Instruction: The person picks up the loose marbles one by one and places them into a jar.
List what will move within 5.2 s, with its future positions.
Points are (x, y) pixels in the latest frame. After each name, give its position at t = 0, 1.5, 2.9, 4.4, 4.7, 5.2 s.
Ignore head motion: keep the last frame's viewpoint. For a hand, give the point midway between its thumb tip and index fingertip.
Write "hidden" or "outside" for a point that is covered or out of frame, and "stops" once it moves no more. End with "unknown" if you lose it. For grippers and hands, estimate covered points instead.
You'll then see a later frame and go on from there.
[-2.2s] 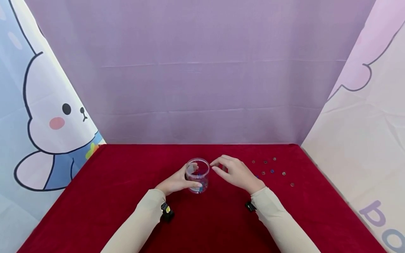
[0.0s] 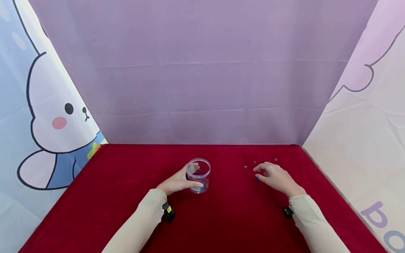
bright blue glass marble: (257, 178) (257, 178) (256, 178) (242, 171) (235, 168) (224, 164)
right hand: (255, 175) (255, 181) (255, 180) (240, 173) (233, 170) (222, 167)

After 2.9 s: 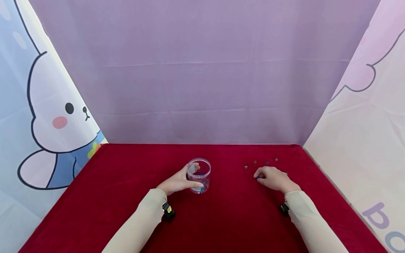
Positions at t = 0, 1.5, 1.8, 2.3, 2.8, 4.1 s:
bright blue glass marble: (257, 178) (243, 171) (235, 169) (224, 164) (214, 165) hidden
right hand: (256, 181) (241, 173) (234, 170) (223, 167) (211, 167) (204, 170)

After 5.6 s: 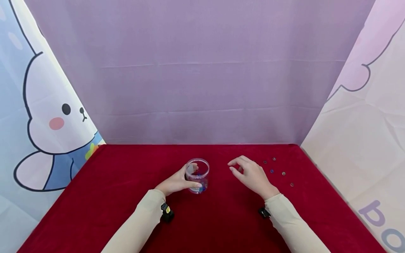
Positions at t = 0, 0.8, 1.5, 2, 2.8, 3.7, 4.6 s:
clear brownish glass marble: (292, 185) (292, 185) (292, 185) (292, 185) (292, 185) (290, 185) (276, 176)
right hand: (228, 168) (252, 170) (269, 170) (277, 172) (287, 178) (290, 186) (275, 178)

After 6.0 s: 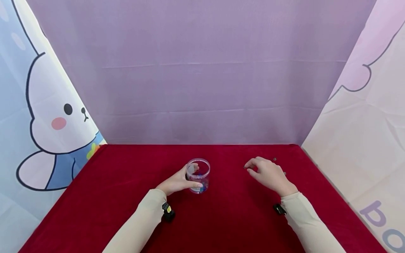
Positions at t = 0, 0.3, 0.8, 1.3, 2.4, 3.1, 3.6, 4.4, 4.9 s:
clear brownish glass marble: (247, 169) (242, 168) (232, 168) (220, 166) (204, 163) hidden hidden hidden hidden
right hand: (247, 170) (241, 171) (231, 170) (218, 168) (202, 165) (206, 164) (216, 165) (235, 170) (244, 171)

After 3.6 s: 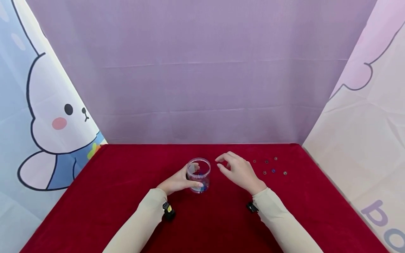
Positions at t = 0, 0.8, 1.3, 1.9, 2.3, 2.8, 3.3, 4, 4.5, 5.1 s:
right hand: (216, 165) (235, 169) (244, 171) (259, 172) stops

